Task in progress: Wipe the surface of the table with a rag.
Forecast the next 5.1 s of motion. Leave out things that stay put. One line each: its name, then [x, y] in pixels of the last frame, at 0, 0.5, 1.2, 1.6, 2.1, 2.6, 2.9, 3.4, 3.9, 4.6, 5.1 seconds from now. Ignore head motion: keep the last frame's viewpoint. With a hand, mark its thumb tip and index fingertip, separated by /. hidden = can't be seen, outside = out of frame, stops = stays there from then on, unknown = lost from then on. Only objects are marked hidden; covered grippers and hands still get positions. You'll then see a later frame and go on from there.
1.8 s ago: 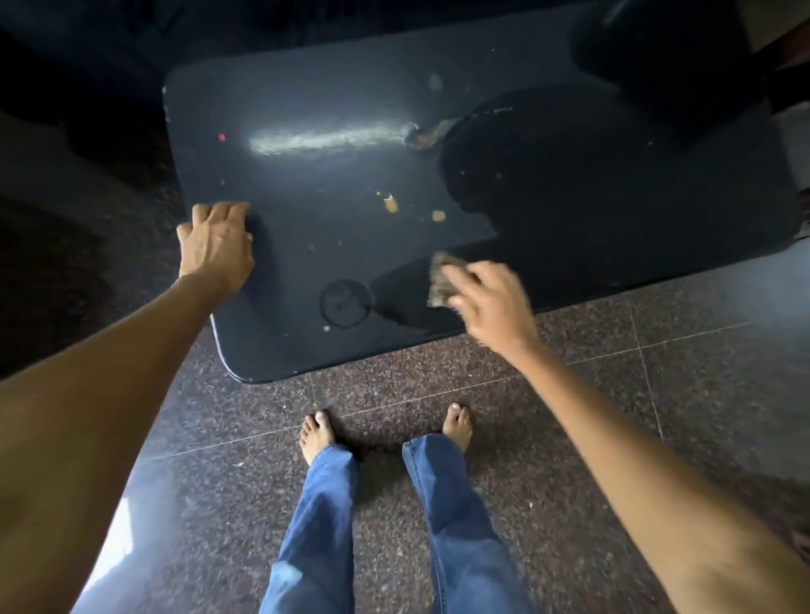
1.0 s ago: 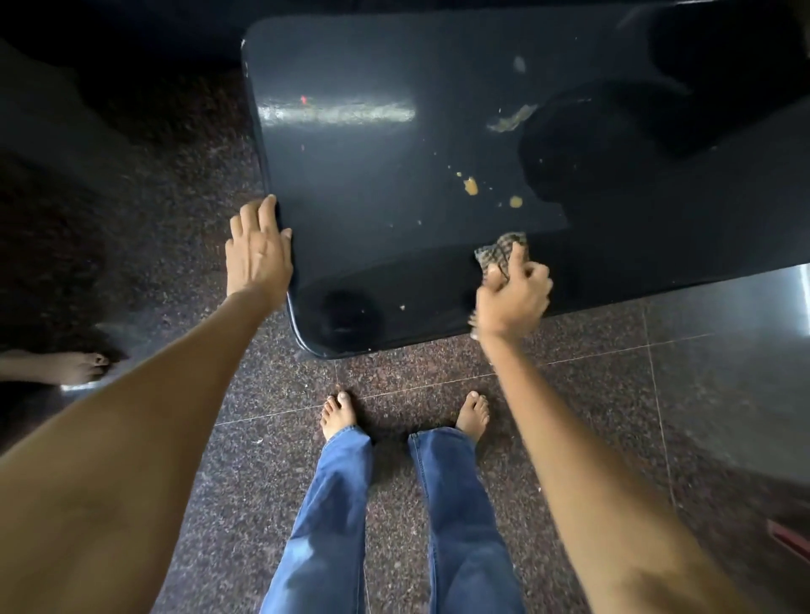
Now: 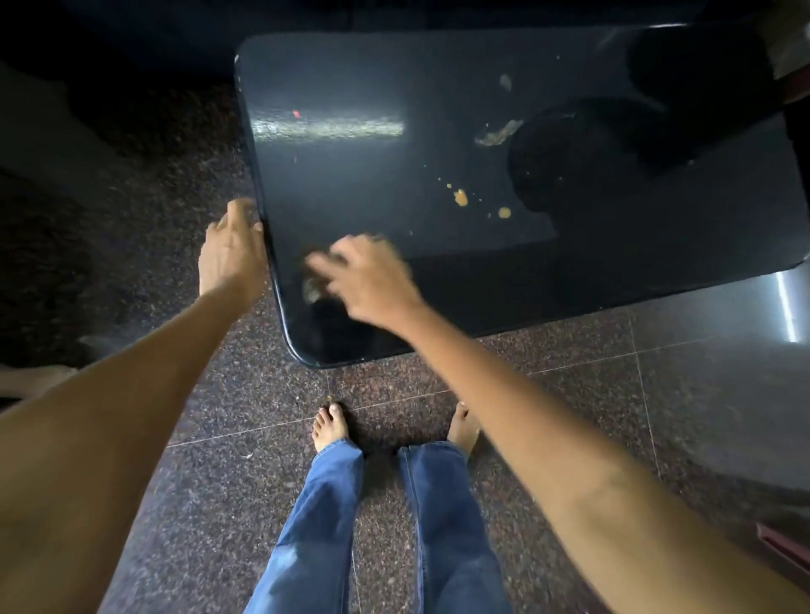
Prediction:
checkered brown rag: [332, 273] [525, 222] [437, 203] [414, 212] [414, 214] [413, 213] [323, 211] [320, 174] [312, 188] [406, 199] [422, 180]
left hand: [252, 225]/[248, 207] [268, 222]/[248, 204] [231, 185]/[250, 202] [199, 227]/[257, 224] [206, 215]/[260, 219] [250, 194]/[256, 238] [231, 193]/[238, 225] [250, 268]/[231, 259] [228, 207]/[229, 231] [287, 164]/[261, 145] [282, 138]/[256, 149]
right hand: [339, 284]/[321, 259] [529, 210]/[551, 210] [433, 208]/[450, 184] [415, 226]/[425, 196] [413, 224]/[424, 197] [415, 223]/[426, 194] [324, 231]/[322, 200] [325, 194]/[323, 160] [312, 210]/[312, 177] [411, 217]/[407, 189] [435, 191]/[422, 167]

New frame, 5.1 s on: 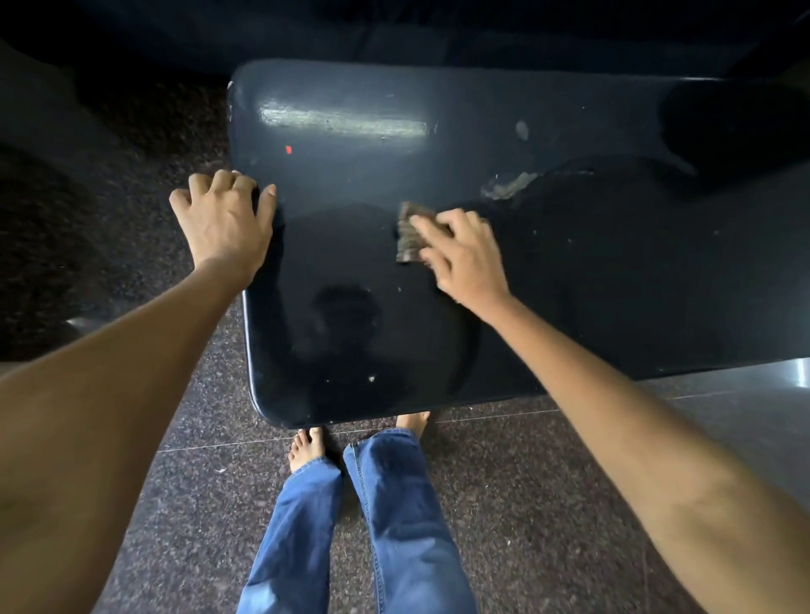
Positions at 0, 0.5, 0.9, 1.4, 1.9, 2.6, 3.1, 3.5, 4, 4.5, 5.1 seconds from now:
checkered brown rag: [418, 233] [328, 238] [577, 131] [386, 136] [221, 102] [208, 120] [270, 151] [497, 151] [377, 172] [725, 146] [720, 90]
left hand: [266, 182]/[241, 186] [254, 162]/[235, 191] [227, 145]/[219, 178] [190, 125]/[205, 173] [173, 113]/[183, 159] [154, 104]/[178, 147] [171, 122]/[193, 161] [201, 105]/[199, 117] [322, 87]/[299, 58] [481, 118]/[456, 12] [490, 114]/outside
right hand: [430, 247]/[420, 219] [338, 259]/[319, 232] [581, 135]/[603, 120] [401, 154]/[395, 128] [218, 134]/[206, 95] [208, 149]/[185, 113] [278, 182]/[277, 140] [495, 153]/[511, 126] [381, 184]/[373, 154] [733, 141]/[748, 137] [729, 86]/[736, 69]

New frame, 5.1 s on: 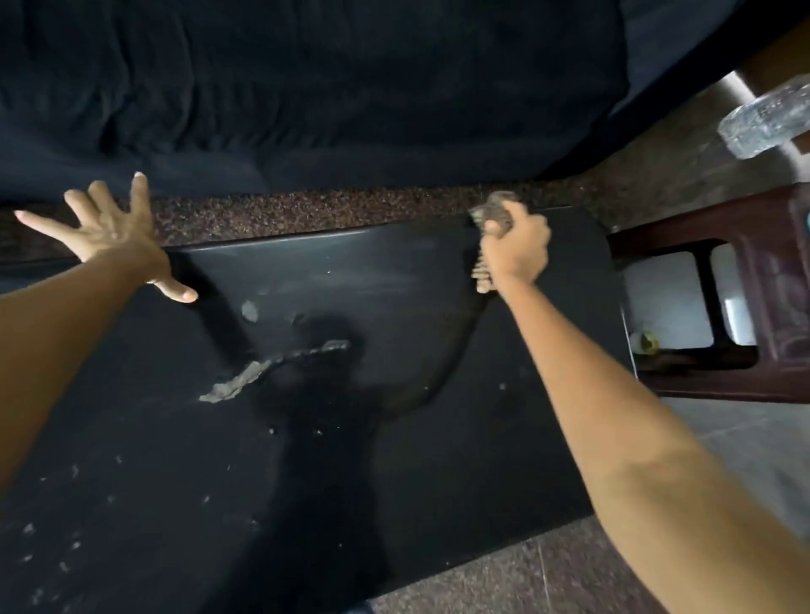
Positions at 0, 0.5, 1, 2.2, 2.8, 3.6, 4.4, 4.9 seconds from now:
checkered brown rag: [492, 228] [244, 259] [546, 225] [494, 282] [5, 413] outside outside [20, 531]
left hand: [196, 305]/[137, 171] [193, 305]/[126, 166] [190, 297]/[147, 182] [197, 298]/[142, 211] outside outside outside outside
right hand: [497, 227]/[506, 206] [232, 285]/[225, 244] [546, 229]/[558, 214] [471, 279]/[520, 272] outside/[3, 408] outside outside [20, 567]/[15, 510]

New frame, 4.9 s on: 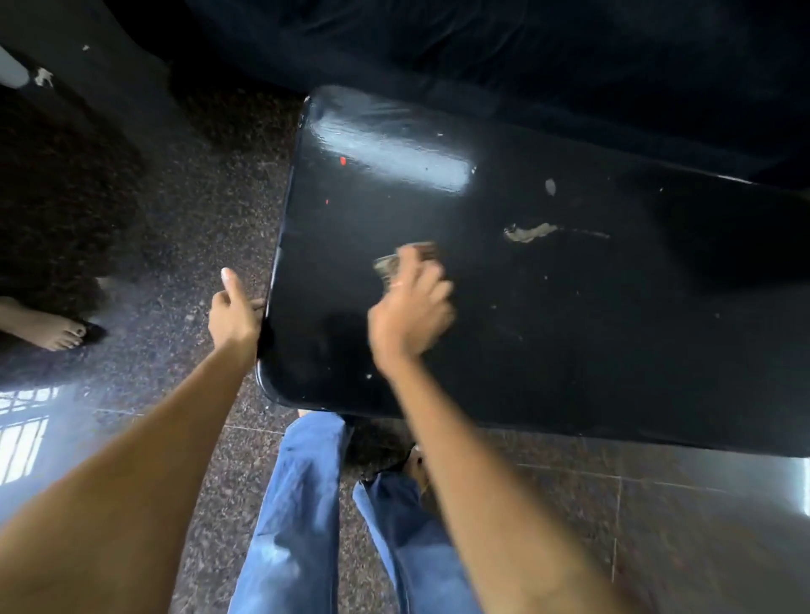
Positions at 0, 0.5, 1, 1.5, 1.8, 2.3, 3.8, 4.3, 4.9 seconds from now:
checkered brown rag: [404, 268] [557, 349] [463, 379] [733, 423] [796, 421] outside [692, 216] [787, 198] [596, 154]
left hand: [224, 267]/[244, 291] [285, 315]/[246, 316] [359, 336]/[308, 316] [585, 359]/[547, 333] [682, 355]/[646, 328] [664, 293]/[631, 268] [646, 176]/[614, 164] [638, 184]/[617, 172] [421, 139]/[400, 111]
right hand: [395, 293]/[404, 253] [562, 380]/[556, 343] [459, 406]/[451, 365] [747, 450]/[732, 416] [772, 432]/[802, 405] outside [696, 238]/[683, 211] [792, 191]/[803, 173] [588, 153]/[598, 123]

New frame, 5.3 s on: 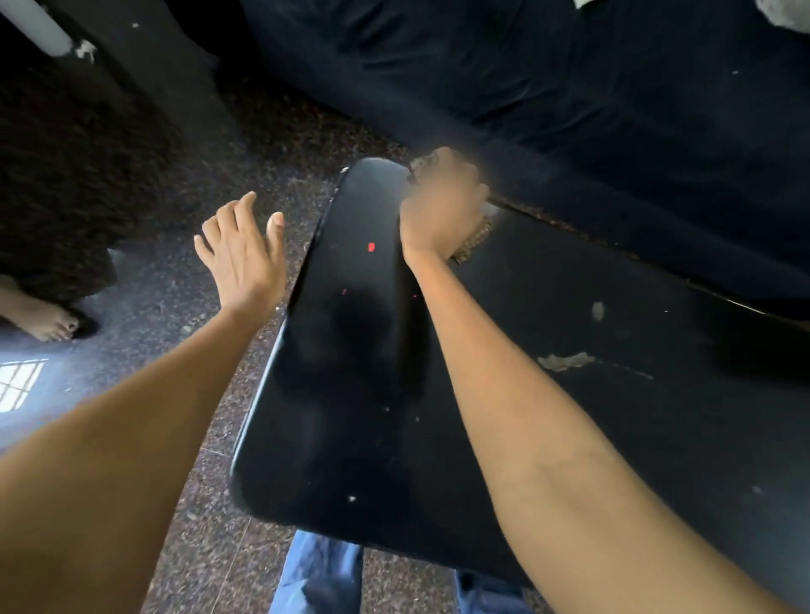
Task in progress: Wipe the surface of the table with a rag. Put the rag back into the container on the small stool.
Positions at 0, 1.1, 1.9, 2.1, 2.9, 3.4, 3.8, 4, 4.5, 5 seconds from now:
checkered brown rag: [448, 203] [488, 494] outside outside outside outside outside outside outside outside
left hand: [272, 214]/[247, 195] [518, 414]/[516, 418] outside outside outside outside outside outside outside outside
right hand: [429, 201]/[441, 155] [514, 508]/[496, 480] outside outside outside outside outside outside outside outside

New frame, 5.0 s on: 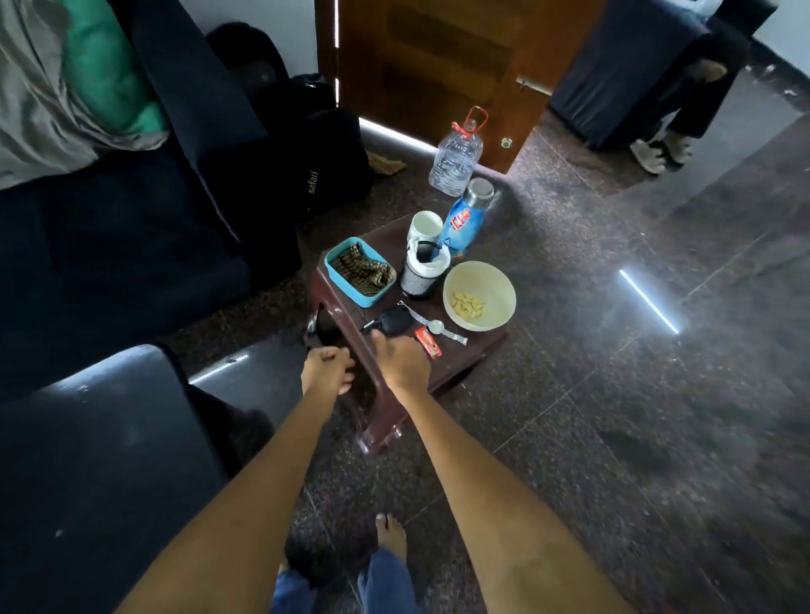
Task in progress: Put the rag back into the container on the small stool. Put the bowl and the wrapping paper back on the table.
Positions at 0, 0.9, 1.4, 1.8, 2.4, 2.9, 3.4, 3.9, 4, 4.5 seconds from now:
cream bowl with food pieces: [480, 296] [478, 294] [431, 333] [145, 510] outside outside outside outside outside outside
small white and red wrapper: [412, 349] [415, 346] [365, 388] outside outside outside outside outside outside outside
left hand: [344, 351]/[351, 359] [416, 354]/[400, 343] [358, 391]/[353, 386] outside outside outside outside outside outside outside
right hand: [378, 330]/[384, 359] [502, 322]/[504, 312] [471, 346]/[469, 332] [202, 505]/[204, 479] outside outside outside outside outside outside

